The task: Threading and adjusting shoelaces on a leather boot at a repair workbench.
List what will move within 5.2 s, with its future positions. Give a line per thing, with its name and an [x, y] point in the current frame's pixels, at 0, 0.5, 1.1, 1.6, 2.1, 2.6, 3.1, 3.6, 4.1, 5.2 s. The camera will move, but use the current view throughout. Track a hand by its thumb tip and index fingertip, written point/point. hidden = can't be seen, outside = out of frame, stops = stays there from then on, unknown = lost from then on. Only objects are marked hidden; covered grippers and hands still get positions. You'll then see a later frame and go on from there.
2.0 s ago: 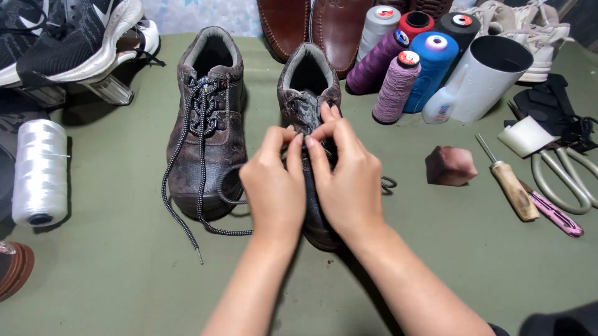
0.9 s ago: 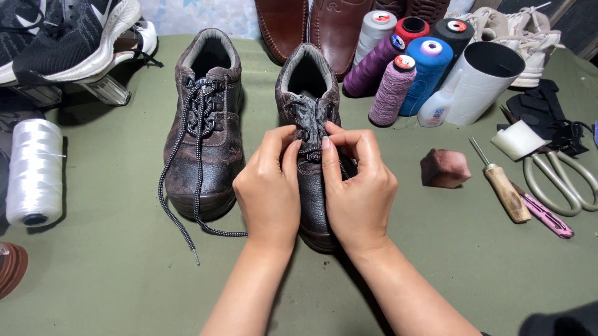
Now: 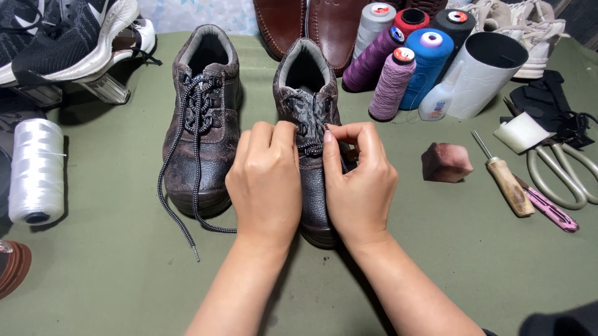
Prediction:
black and white speckled shoelace: [312, 147] [317, 148] [314, 144] [312, 144] [324, 143] [328, 138] stops
left hand: [290, 133]/[291, 139] [294, 129]/[296, 136] [305, 133]/[309, 127] [304, 129]/[300, 125] [319, 122]/[315, 114] [321, 134]/[318, 125] stops
right hand: [331, 135]/[335, 140] [338, 132]/[342, 134] [329, 135]/[329, 130] [330, 135]/[330, 131] [326, 133]/[327, 128] [331, 134]/[331, 129] [335, 134]/[337, 133] [328, 130]/[330, 122] [333, 129]/[333, 124] [325, 128]/[327, 119]

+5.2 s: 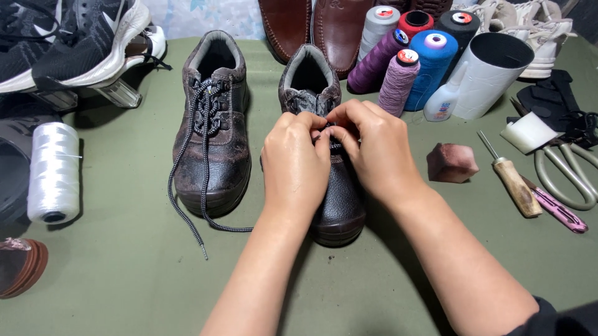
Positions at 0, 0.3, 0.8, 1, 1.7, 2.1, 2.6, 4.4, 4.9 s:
black and white speckled shoelace: [334, 143] [325, 134] [326, 138] [324, 136] [317, 140] [332, 136] [333, 137] [318, 130] [320, 128]
left hand: [322, 134]/[322, 127] [321, 136]/[318, 129] [318, 144]/[319, 114] [315, 134]/[318, 109] [303, 139]/[306, 130] [327, 142]/[338, 124] [341, 151]/[333, 132] outside outside
right hand: [329, 129]/[330, 120] [329, 132]/[324, 112] [332, 124]/[335, 119] [325, 117]/[326, 112] [334, 135]/[335, 130] [341, 125]/[342, 118] [351, 148]/[347, 136] unknown

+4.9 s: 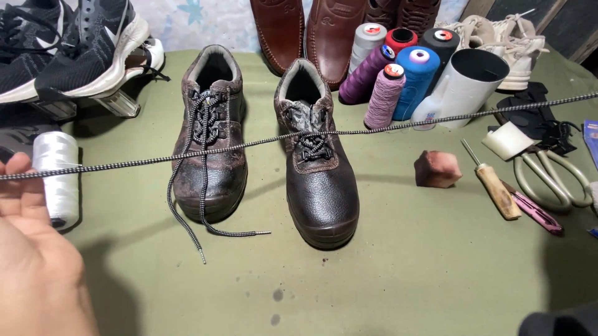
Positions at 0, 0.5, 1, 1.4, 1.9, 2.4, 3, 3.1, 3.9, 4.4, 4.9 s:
left hand: outside [74, 139]/[67, 148] [300, 141]/[297, 142] [310, 137]/[310, 141] [297, 115]/[293, 115] [285, 113]/[290, 116] [283, 113]/[288, 125] [284, 116]/[292, 117] [285, 125]/[283, 123] [281, 117]/[284, 118] [285, 119]/[285, 116]

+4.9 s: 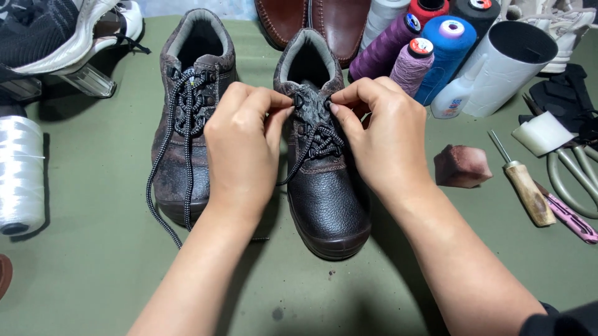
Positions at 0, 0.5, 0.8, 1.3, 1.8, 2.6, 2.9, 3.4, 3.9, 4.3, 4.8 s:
black and white speckled shoelace: [321, 139] [319, 140] [320, 139] [325, 140] [321, 139] [327, 138] [333, 137] [338, 137] [333, 138] stops
left hand: [287, 107]/[287, 103] [292, 107]/[289, 107] [284, 97]/[283, 95] [301, 102]/[292, 108] [292, 114]/[289, 111] [318, 125]/[313, 107] [315, 128]/[319, 102] [317, 137]/[331, 103] [301, 134]/[327, 105] [304, 129]/[323, 102] [305, 126]/[325, 100]
right hand: [335, 108]/[332, 102] [332, 109]/[331, 105] [331, 109]/[331, 106] [335, 109]/[334, 107] [331, 109]/[330, 97] [338, 110]/[337, 104] [340, 116]/[336, 106] [346, 109]/[338, 106] [345, 104]/[334, 94] [334, 101]/[319, 92] [333, 105]/[345, 94]

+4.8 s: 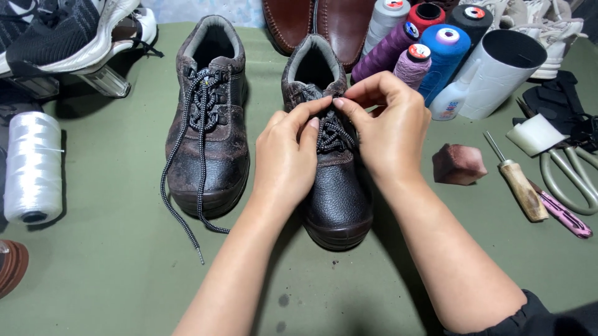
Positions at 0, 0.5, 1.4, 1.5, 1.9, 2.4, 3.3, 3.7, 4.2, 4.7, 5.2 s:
black and white speckled shoelace: [334, 133] [329, 133] [310, 140] [311, 139] [320, 137] [318, 138] [305, 151] [301, 112] [312, 121] [316, 126] [324, 125]
left hand: [310, 122]/[329, 98] [309, 122]/[326, 100] [278, 124]/[284, 113] [282, 127]/[280, 120] [287, 157]/[289, 157] [274, 173]/[277, 171] [277, 166]/[280, 160] [295, 102]/[293, 101] [298, 103]/[303, 100] [308, 98]/[310, 91] [318, 91]/[318, 94]
right hand: [336, 103]/[347, 92] [327, 106]/[330, 92] [339, 102]/[332, 103] [337, 103]/[331, 103] [337, 109]/[334, 92] [326, 109]/[325, 99] [304, 112]/[316, 105] [302, 110]/[313, 102] [309, 110]/[314, 99] [322, 88]/[319, 92] [341, 95]/[326, 74]

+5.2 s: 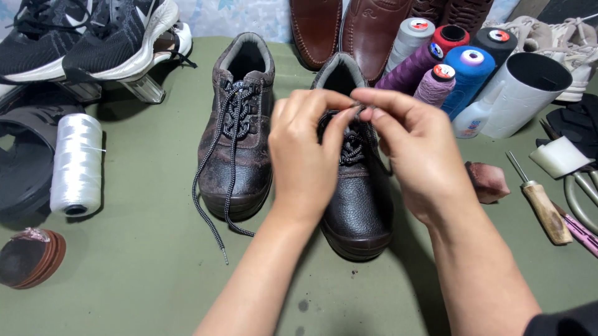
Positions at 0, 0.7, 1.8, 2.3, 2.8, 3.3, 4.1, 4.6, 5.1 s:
black and white speckled shoelace: [352, 140] [367, 137] [362, 137] [359, 137] [344, 133] [348, 128] [349, 137] [346, 145] [346, 145]
left hand: [350, 109]/[350, 112] [390, 112]/[379, 108] unknown
right hand: [369, 113]/[355, 93] [389, 102]/[395, 104] unknown

